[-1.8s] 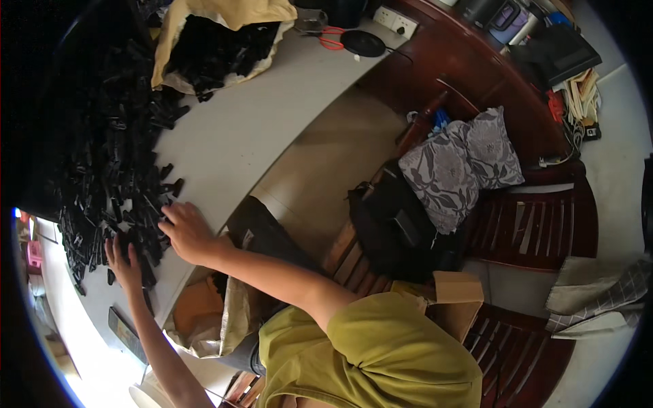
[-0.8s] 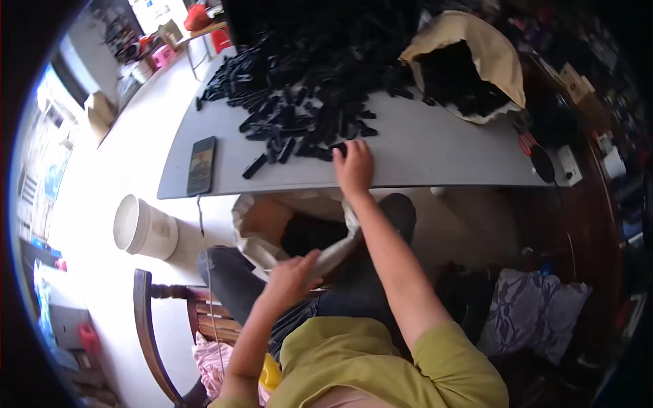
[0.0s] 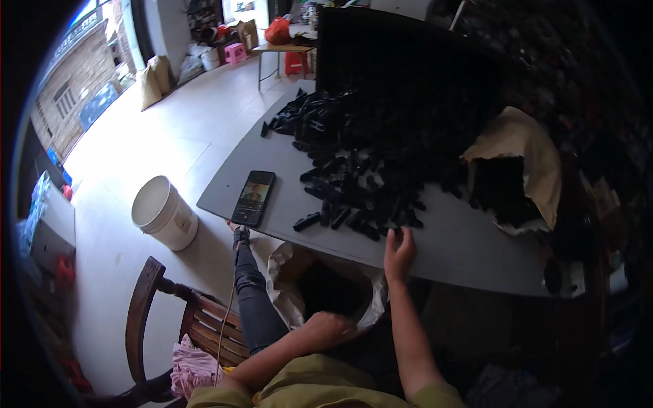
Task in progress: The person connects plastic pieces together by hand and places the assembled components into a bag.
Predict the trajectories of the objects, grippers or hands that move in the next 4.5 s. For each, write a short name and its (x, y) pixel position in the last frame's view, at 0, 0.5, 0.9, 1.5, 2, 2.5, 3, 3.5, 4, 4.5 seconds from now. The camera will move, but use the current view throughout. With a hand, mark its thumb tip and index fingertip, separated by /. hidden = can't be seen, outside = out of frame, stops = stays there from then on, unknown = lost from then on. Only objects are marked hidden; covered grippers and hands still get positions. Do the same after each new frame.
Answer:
long black plastic piece: (306, 221) (306, 221) (315, 221) (339, 246) (344, 248) (343, 252) hidden hidden hidden hidden
small black plastic cap: (398, 235) (396, 241) (400, 240) (373, 245) (369, 255) (361, 260) hidden hidden hidden hidden
long black plastic piece: hidden hidden hidden (342, 213) (342, 213) (342, 213) (343, 223) (343, 232) (338, 246) hidden
small black plastic cap: hidden hidden hidden hidden (388, 233) (388, 233) (384, 236) (370, 235) (367, 253) hidden
left hand: (351, 336)/(351, 329) (315, 249)/(313, 238) (310, 238)/(310, 229) (334, 254)/(337, 243) (343, 257)/(345, 246) (343, 263)/(345, 252) (348, 230)/(345, 219) (334, 246)/(337, 236) (335, 256)/(337, 244) (333, 253)/(331, 244)
right hand: (391, 230)/(398, 227) (388, 238)/(396, 235) (392, 239)/(398, 235) (361, 247)/(366, 238) (365, 260)/(367, 247) (356, 265)/(359, 252) (378, 238)/(384, 228) (362, 236)/(368, 228) (360, 257)/(361, 244) (360, 235)/(364, 222)

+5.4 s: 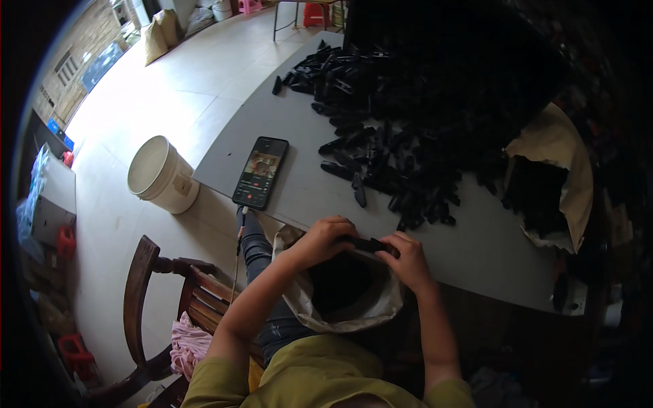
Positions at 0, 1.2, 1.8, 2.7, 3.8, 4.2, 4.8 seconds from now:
long black plastic piece: (359, 191) (368, 234) (373, 240) hidden hidden hidden hidden
small black plastic cap: hidden (393, 236) (401, 254) hidden hidden hidden hidden
long black plastic piece: (337, 170) (337, 170) (337, 170) (339, 176) (377, 253) stops
small black plastic cap: hidden (412, 226) (412, 226) (405, 233) (390, 256) stops
long black plastic piece: hidden hidden hidden (377, 185) (385, 199) (374, 224) (378, 236)
small black plastic cap: hidden hidden hidden hidden (448, 219) (445, 231) (402, 244)
left hand: (350, 248)/(355, 236) (359, 236)/(365, 226) (358, 243)/(362, 231) (332, 179)/(334, 168) (386, 216)/(392, 205) (368, 228)/(372, 214) (371, 240)/(376, 230)
right hand: (378, 254)/(381, 242) (390, 242)/(396, 229) (388, 254)/(393, 239) (399, 236)/(404, 224) (438, 223)/(442, 215) (440, 231)/(448, 223) (395, 247)/(398, 230)

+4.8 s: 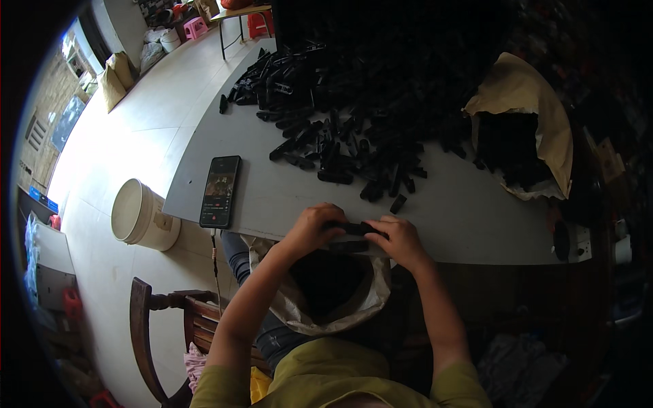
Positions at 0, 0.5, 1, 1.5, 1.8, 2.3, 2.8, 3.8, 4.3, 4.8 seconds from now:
long black plastic piece: (347, 227) (348, 225) (342, 221) (337, 219) (334, 232) hidden hidden hidden hidden hidden
small black plastic cap: (373, 231) (375, 231) (367, 225) (363, 220) (350, 237) hidden hidden hidden hidden hidden
long black plastic piece: hidden hidden hidden hidden hidden hidden (370, 198) (356, 254) hidden hidden
small black plastic cap: (398, 204) (398, 204) (398, 204) (398, 204) (398, 204) (399, 204) (399, 214) (367, 247) hidden hidden
long black plastic piece: hidden hidden hidden hidden hidden hidden hidden (367, 187) (356, 219) (360, 232)
small black plastic cap: hidden hidden hidden hidden hidden hidden hidden (413, 194) (417, 199) (388, 237)
left hand: (340, 233)/(343, 222) (343, 232)/(346, 221) (338, 226)/(341, 215) (337, 228)/(338, 216) (330, 239)/(332, 226) (369, 198)/(370, 184) (367, 207)/(368, 192) (353, 214)/(350, 201) (349, 222)/(345, 214) (348, 236)/(351, 225)
right hand: (367, 234)/(366, 217) (367, 234)/(368, 217) (359, 228)/(363, 213) (352, 227)/(353, 211) (365, 223)/(371, 212) (394, 210)/(403, 196) (395, 212)/(399, 212) (402, 200)/(406, 187) (414, 203)/(414, 191) (375, 240)/(375, 224)

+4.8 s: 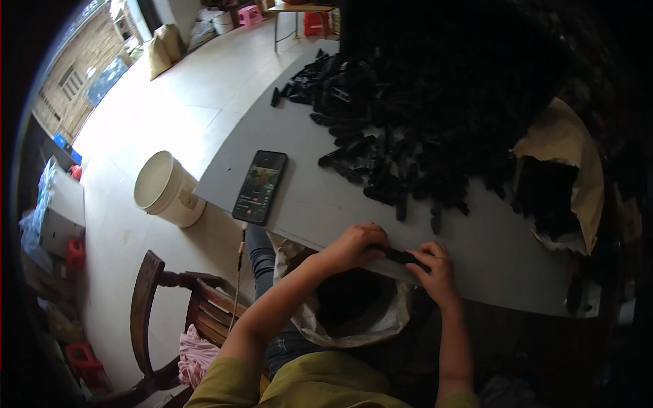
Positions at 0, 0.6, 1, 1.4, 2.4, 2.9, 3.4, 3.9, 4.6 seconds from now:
long black plastic piece: (401, 207) (400, 210) (401, 243) (394, 256) (364, 272) hidden hidden hidden hidden
small black plastic cap: hidden (461, 208) (452, 250) (421, 268) hidden hidden hidden hidden hidden
long black plastic piece: (436, 219) (436, 219) (436, 219) (436, 219) (436, 219) (436, 219) (436, 219) (436, 219) (403, 249)
left hand: (380, 256)/(386, 245) (393, 215)/(404, 200) (387, 238)/(401, 229) (389, 264)/(395, 252) (371, 282)/(376, 271) (378, 272)/(374, 269) (382, 270)/(381, 263) (389, 272)/(400, 253) (392, 254)/(400, 243)
right hand: (405, 264)/(409, 248) (462, 210)/(467, 199) (446, 249)/(454, 242) (411, 269)/(417, 257) (465, 237)/(469, 224) (519, 191)/(534, 188) (466, 178)/(479, 171) (420, 192)/(429, 179) (415, 240)/(422, 227)

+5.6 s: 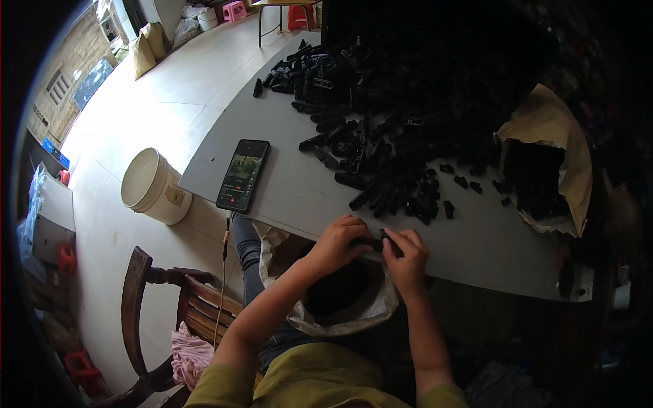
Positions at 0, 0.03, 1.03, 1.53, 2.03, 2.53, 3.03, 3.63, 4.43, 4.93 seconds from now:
small black plastic cap: (391, 243) (393, 245) (398, 253) (394, 256) hidden hidden hidden hidden hidden hidden
long black plastic piece: hidden hidden hidden hidden hidden (362, 232) (367, 240) (364, 242) (360, 248) hidden
small black plastic cap: hidden hidden hidden hidden (417, 219) (429, 227) (393, 250) (378, 248) (371, 252) hidden
long black plastic piece: hidden hidden hidden hidden hidden hidden (362, 199) (362, 199) (362, 206) (360, 229)
small black plastic cap: hidden hidden hidden hidden hidden hidden hidden hidden (454, 223) (392, 235)
left hand: (368, 250)/(368, 237) (368, 250)/(367, 237) (360, 251)/(362, 239) (361, 252)/(364, 239) (372, 223)/(387, 210) (360, 240)/(366, 223) (359, 243)/(366, 230) (354, 246)/(360, 234) (363, 219)/(358, 202) (363, 237)/(366, 226)
right hand: (385, 244)/(387, 233) (386, 244)/(388, 233) (390, 257)/(392, 243) (380, 258)/(389, 246) (414, 221)/(418, 213) (428, 229)/(426, 215) (384, 252)/(387, 235) (386, 239)/(388, 225) (450, 225)/(451, 211) (382, 238)/(387, 223)

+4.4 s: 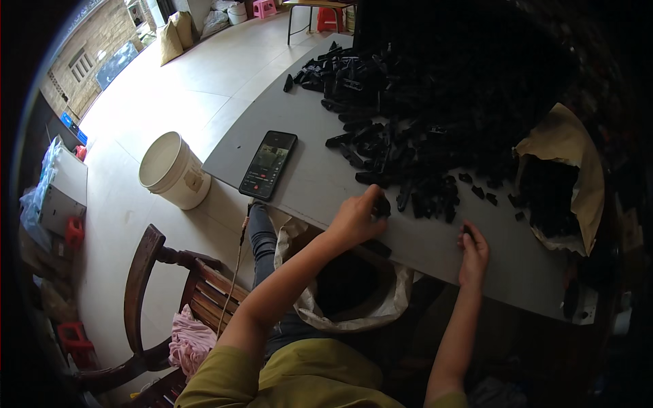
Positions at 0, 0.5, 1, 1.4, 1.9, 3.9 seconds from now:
long black plastic piece: (382, 205) (377, 227) (382, 234) hidden hidden hidden
small black plastic cap: (467, 232) (408, 237) (404, 247) hidden hidden hidden
long black plastic piece: (404, 197) (404, 197) (404, 197) (405, 199) hidden (380, 213)
small black plastic cap: hidden hidden hidden (421, 203) (422, 216) (414, 219)
left hand: (381, 219)/(378, 202) (379, 237)/(383, 226) (376, 242)/(382, 230) (394, 209)/(403, 198) (396, 236)/(406, 224) (367, 224)/(368, 215)
right hand: (464, 233)/(466, 220) (397, 239)/(404, 225) (392, 250)/(400, 239) (420, 206)/(426, 195) (423, 215)/(425, 206) (412, 226)/(421, 212)

